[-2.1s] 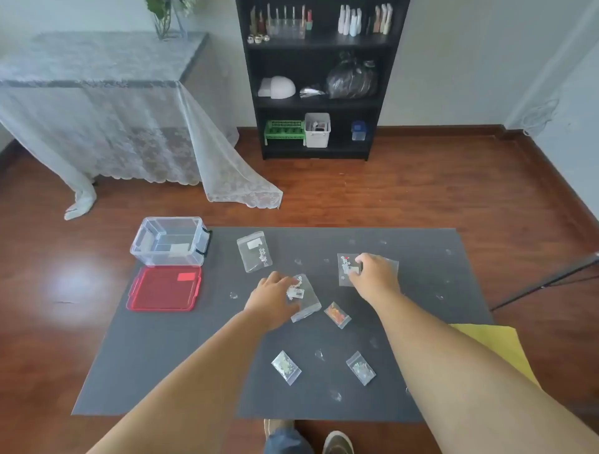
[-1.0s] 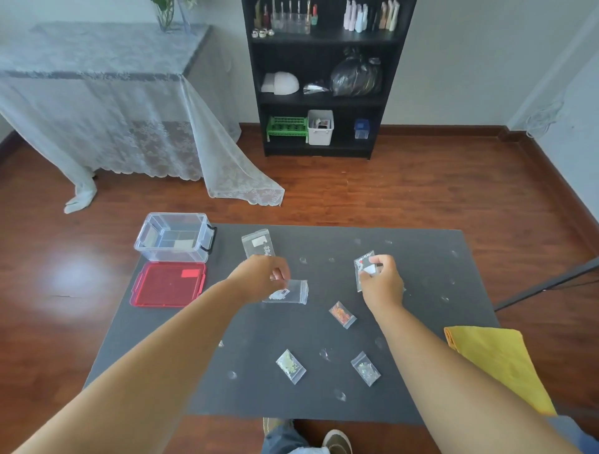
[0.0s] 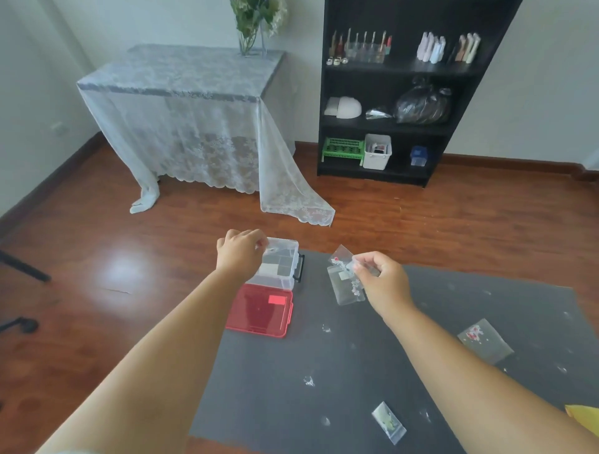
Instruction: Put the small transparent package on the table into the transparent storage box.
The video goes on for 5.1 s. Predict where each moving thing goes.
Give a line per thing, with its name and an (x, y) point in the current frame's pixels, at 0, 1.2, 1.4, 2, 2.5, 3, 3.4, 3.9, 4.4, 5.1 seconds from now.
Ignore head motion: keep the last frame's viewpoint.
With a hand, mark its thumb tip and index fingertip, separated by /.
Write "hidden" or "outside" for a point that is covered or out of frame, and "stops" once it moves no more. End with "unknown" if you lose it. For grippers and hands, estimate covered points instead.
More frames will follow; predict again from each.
clear zip bag with small charms: (346, 261) (266, 268) (266, 268) (266, 268) (266, 268) (266, 268) hidden hidden hidden hidden
clear zip bag with label and white charms: (345, 286) (345, 286) (345, 286) (345, 286) (354, 292) (342, 294) (314, 278) (253, 246) (273, 257) hidden
clear zip bag with red and pink charms: (485, 342) (485, 342) (485, 342) (485, 342) (479, 341) (473, 339) (468, 325) (383, 293) (359, 296) (271, 247)
left hand: (255, 245)/(265, 246) (243, 268)/(241, 249) (244, 275)/(242, 254) (325, 287)/(336, 266) (354, 295)/(371, 273) (350, 290)/(349, 289) (328, 264)/(331, 261) (253, 239)/(267, 232) (266, 255)/(270, 254) (246, 268)/(243, 247)
right hand: (357, 264)/(351, 262) (277, 252)/(268, 253) (274, 261)/(264, 264) (382, 285)/(366, 277) (485, 344)/(496, 329) (481, 347)/(481, 338) (471, 326)/(469, 317) (386, 295)/(392, 289) (359, 294)/(370, 289) (277, 245)/(269, 242)

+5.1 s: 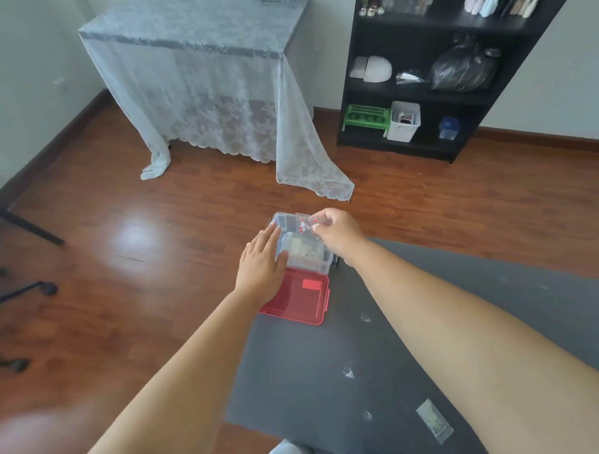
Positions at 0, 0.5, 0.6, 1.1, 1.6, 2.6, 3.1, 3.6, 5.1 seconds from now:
clear zip bag with red and pink charms: (308, 227) (299, 244) (299, 244) (299, 244) (299, 244) (299, 244) (299, 244) hidden hidden
small packet of yellow-green pieces: (434, 420) (434, 420) (434, 420) (434, 420) (438, 424) (422, 401) (340, 282) hidden hidden
small packet of silver pieces: (526, 444) (526, 444) (526, 444) (526, 444) (526, 444) (519, 440) (416, 328) (353, 252) hidden
left hand: (282, 250)/(278, 227) (283, 250)/(278, 227) (283, 250)/(277, 227) (351, 310)/(350, 279) (439, 430)/(452, 405) (416, 400)/(422, 404) (329, 290)/(336, 287) (296, 238)/(301, 243) (445, 335)/(453, 327)
right hand: (318, 226)/(309, 223) (306, 239)/(299, 224) (316, 233)/(304, 217) (426, 298)/(420, 289) (564, 405)/(552, 393) (525, 444)/outside (433, 334)/(428, 323) (362, 250)/(363, 253) (549, 353)/(531, 342)

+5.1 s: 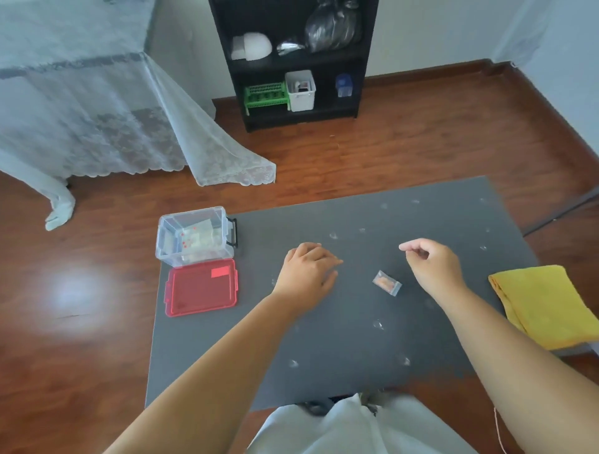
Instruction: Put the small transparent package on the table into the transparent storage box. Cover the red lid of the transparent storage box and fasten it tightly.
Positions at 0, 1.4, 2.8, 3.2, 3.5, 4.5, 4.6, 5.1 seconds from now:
small packet of orange pieces: (387, 283) (373, 296) hidden hidden hidden hidden hidden hidden
small packet of pale pieces: hidden (450, 288) (299, 255) (237, 225) (195, 225) (194, 235) stops
left hand: (332, 271)/(339, 261) (372, 303)/(368, 302) (178, 237)/(196, 236) (169, 247)/(172, 232) (169, 252)/(164, 235) (164, 294)/(165, 280) (164, 294)/(164, 280) (155, 291)/(151, 283)
right hand: (414, 252)/(400, 250) (452, 298)/(449, 287) (293, 254)/(301, 261) (236, 222)/(232, 226) (201, 224)/(193, 222) (231, 269)/(232, 259) (235, 270)/(236, 263) (234, 265)/(246, 270)

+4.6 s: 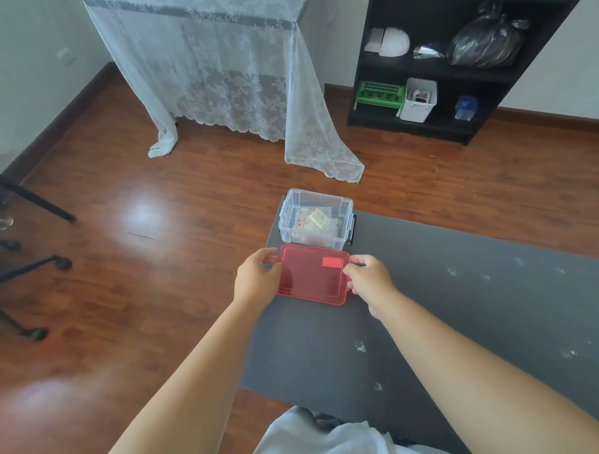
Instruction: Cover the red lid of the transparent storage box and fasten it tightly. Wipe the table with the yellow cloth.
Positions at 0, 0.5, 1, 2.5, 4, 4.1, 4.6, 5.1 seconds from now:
red box lid: (312, 273) (330, 272) (319, 216) (317, 215) stops
yellow cloth: outside outside outside outside outside outside outside (589, 432)
left hand: (275, 264)/(276, 250) (284, 262)/(281, 253) (286, 213)/(276, 196) (279, 211)/(277, 229) (382, 346)/(399, 325) (413, 361)/(430, 343) (474, 376)/(471, 350) (464, 376)/(467, 349)
right hand: (348, 268)/(347, 261) (363, 267)/(376, 278) (350, 223)/(352, 214) (339, 228)/(356, 215) (514, 340)/(499, 330) (545, 363)/(528, 351) outside (593, 441)/(580, 403)

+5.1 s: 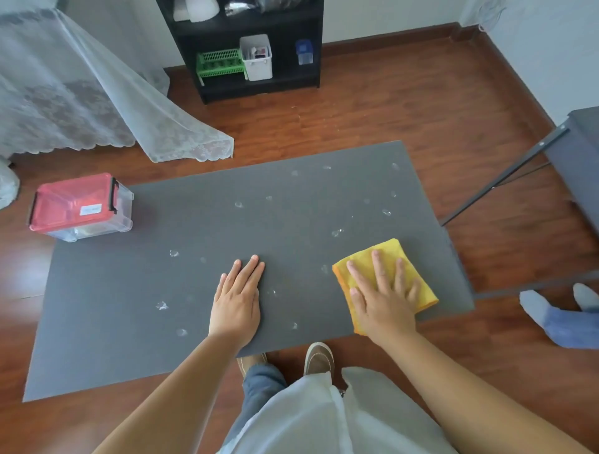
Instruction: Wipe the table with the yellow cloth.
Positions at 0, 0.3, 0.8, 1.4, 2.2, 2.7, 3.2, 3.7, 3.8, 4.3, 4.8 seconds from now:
yellow cloth: (384, 285) (332, 281) (408, 264) (359, 241) (357, 203) (363, 168) (386, 167) (363, 182) (362, 187) (338, 177) (296, 247)
left hand: (251, 288)/(258, 264) (252, 287)/(259, 265) (288, 262)/(292, 244) (300, 237)/(301, 212) (298, 236)/(301, 214) (298, 235)/(301, 213) (298, 236)/(301, 215) (298, 236)/(302, 216) (299, 236)/(302, 216) (248, 248)/(252, 232) (228, 284)/(232, 272)
right hand: (355, 290)/(351, 266) (305, 288)/(300, 260) (371, 254)/(385, 230) (324, 244)/(332, 216) (327, 213)/(333, 187) (335, 170)/(356, 146) (360, 168)/(377, 145) (337, 186)/(349, 160) (341, 190)/(347, 166) (321, 174)/(317, 158) (275, 259)/(276, 229)

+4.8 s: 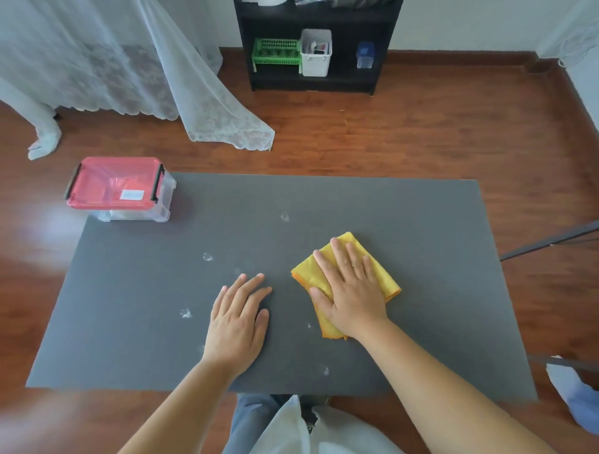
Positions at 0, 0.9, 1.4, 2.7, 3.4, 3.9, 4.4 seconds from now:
yellow cloth: (345, 285) (334, 269) (430, 307) (287, 345) (283, 294) (197, 285) (312, 292)
left hand: (261, 308)/(266, 292) (262, 311)/(265, 295) (262, 311)/(265, 297) (124, 331)/(122, 299) (124, 330)/(123, 298) (120, 330)/(122, 298) (119, 330)/(124, 298)
right hand: (315, 288)/(321, 253) (304, 276)/(298, 249) (396, 296)/(404, 269) (251, 351)/(256, 313) (250, 286)/(261, 259) (163, 288)/(165, 261) (280, 278)/(295, 254)

